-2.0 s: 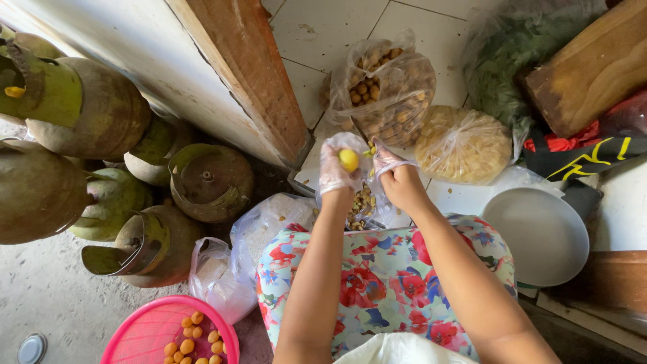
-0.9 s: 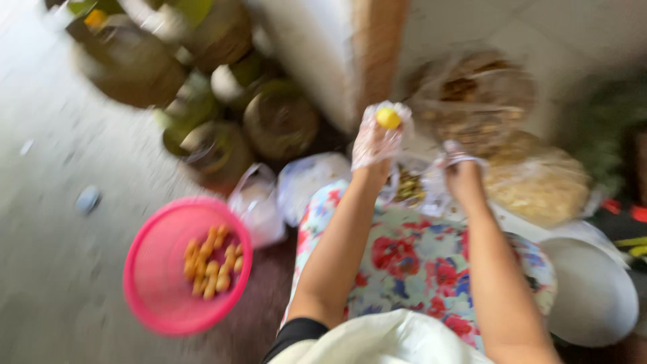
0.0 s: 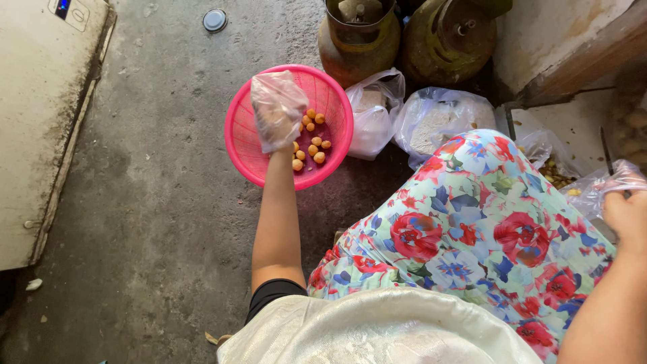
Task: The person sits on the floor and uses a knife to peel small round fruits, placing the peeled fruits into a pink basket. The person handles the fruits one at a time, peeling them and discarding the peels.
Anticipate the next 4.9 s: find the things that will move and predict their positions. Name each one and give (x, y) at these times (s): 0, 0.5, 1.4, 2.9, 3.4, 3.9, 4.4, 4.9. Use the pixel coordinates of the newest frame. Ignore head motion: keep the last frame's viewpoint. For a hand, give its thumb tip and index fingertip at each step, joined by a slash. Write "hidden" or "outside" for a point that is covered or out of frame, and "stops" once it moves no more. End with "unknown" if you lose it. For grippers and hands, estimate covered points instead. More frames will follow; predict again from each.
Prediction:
small dark-bladed knife: (616, 182) (613, 183) outside outside outside outside outside outside
clear plastic bag of unpeeled fruits: (629, 121) (629, 121) outside outside outside outside outside outside
left hand: (279, 104)/(277, 104) (426, 101)/(420, 99) (569, 138)/(566, 132) outside outside (635, 170)/(619, 162) outside outside/(646, 164)
right hand: (609, 182)/(605, 179) (615, 214)/(623, 194) outside outside outside outside outside outside

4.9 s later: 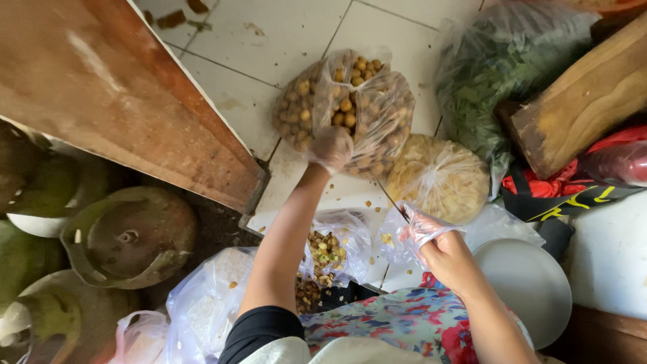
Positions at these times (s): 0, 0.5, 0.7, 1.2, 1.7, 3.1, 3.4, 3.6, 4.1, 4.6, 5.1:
small tan round fruit: hidden (331, 179) (327, 244) (304, 276) (300, 275) (299, 261) (303, 259) (312, 260) (304, 255) (301, 273) (309, 258)
small dark-bladed knife: (398, 208) (400, 228) (359, 269) (310, 338) (311, 301) (292, 323) (296, 323) (312, 297) (301, 310) (299, 323) (324, 267)
clear plastic bag of unpeeled fruits: (346, 113) (378, 191) stops
left hand: (347, 141)/(347, 146) (336, 183)/(331, 170) (332, 244)/(331, 236) (297, 276)/(308, 271) (296, 273)/(306, 272) (277, 255)/(302, 253) (296, 255)/(311, 255) (301, 259)/(318, 250) (304, 251)/(303, 247) (305, 275)/(301, 268) (319, 256)/(310, 248)
right hand: (412, 232)/(402, 213) (403, 242)/(391, 239) (379, 298)/(371, 274) (348, 361)/(325, 340) (342, 327)/(332, 315) (340, 347)/(319, 329) (344, 345)/(320, 327) (350, 322)/(327, 298) (344, 334)/(324, 320) (343, 346)/(321, 326) (349, 297)/(335, 269)

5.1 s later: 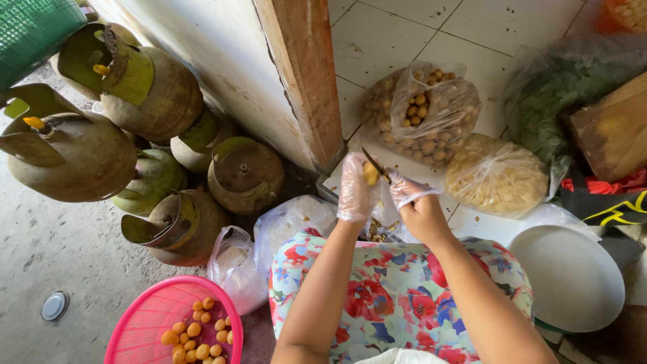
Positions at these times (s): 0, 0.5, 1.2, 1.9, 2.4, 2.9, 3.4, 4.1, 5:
small tan round fruit: (370, 173) (365, 171) (369, 175) (378, 162) (376, 162) (378, 169) (389, 176) (389, 179) (378, 163)
small dark-bladed knife: (381, 170) (363, 178) (371, 175) (379, 171) (375, 170) (379, 171) (389, 158) (389, 159) (374, 169)
left hand: (377, 174)/(372, 163) (369, 169)/(367, 167) (358, 168)/(364, 166) (377, 156)/(383, 161) (393, 174)/(383, 166) (386, 170)/(382, 163) (379, 165)/(388, 168) (381, 181)/(381, 160) (379, 162)/(379, 163)
right hand: (395, 192)/(388, 174) (386, 201)/(378, 182) (399, 200)/(385, 179) (400, 195)/(391, 173) (400, 196)/(389, 171) (402, 196)/(393, 179) (405, 187)/(399, 169) (405, 185)/(398, 166) (401, 194)/(389, 170)

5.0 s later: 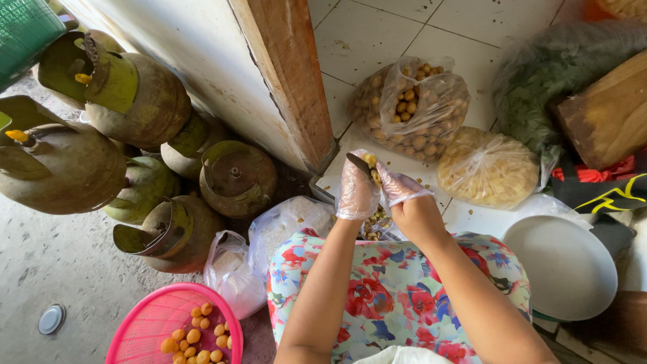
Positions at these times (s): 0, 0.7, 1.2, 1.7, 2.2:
left hand: (370, 160)/(370, 161) (346, 155)/(375, 151) (386, 165)/(386, 156) (386, 169)/(381, 163) (383, 170)/(372, 160)
right hand: (392, 191)/(379, 168) (397, 191)/(392, 184) (400, 187)/(390, 164) (392, 189)/(382, 164) (390, 190)/(384, 170)

